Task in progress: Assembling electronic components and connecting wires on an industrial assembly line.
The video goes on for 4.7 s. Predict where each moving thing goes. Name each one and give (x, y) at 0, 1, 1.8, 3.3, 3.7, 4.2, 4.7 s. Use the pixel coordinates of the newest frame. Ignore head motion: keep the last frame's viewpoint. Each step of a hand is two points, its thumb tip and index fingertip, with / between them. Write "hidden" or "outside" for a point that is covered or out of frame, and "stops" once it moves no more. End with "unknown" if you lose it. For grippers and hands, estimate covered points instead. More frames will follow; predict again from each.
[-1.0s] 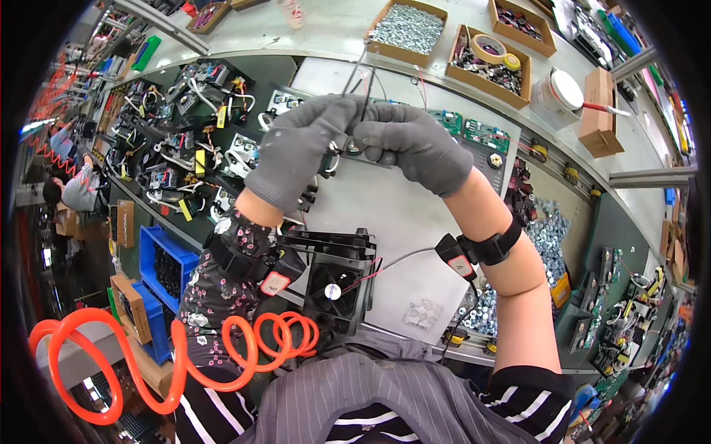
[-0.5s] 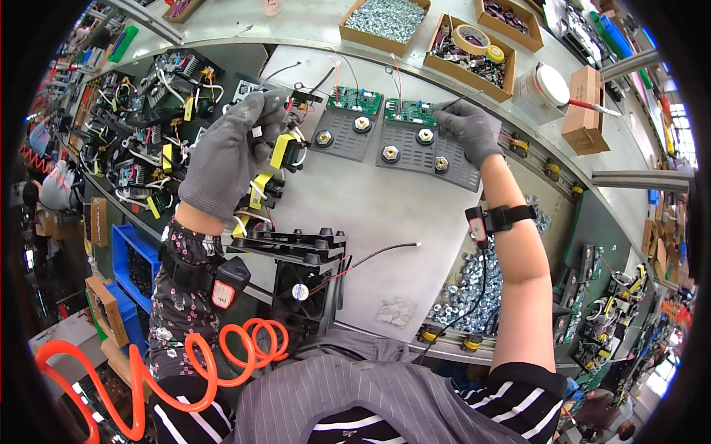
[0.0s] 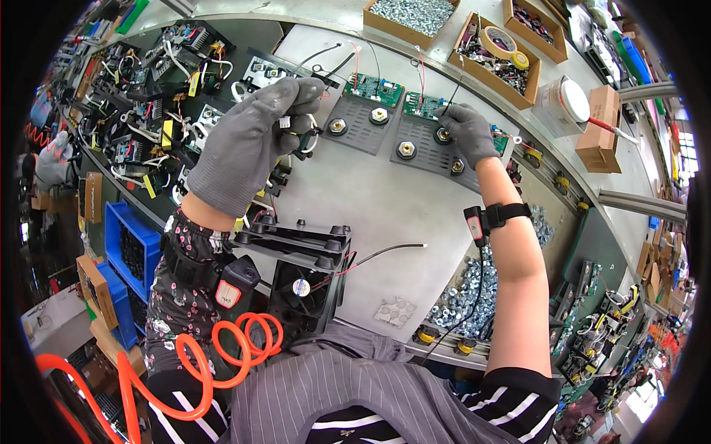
black housing with cooling fan: (304, 273) (304, 273) (304, 273) (304, 273) (304, 273) (303, 251) (294, 228)
left hand: (282, 85)/(311, 87) (289, 92)/(334, 96) (329, 278)/(326, 196) (331, 278)/(321, 210) (311, 279)/(330, 225) (322, 225)/(327, 213) (234, 224)/(221, 181)
right hand: (443, 119)/(439, 114) (445, 147)/(428, 136) (508, 150)/(506, 144) (492, 140)/(494, 136) (493, 148)/(495, 141) (438, 294)/(439, 289) (428, 286)/(427, 289)

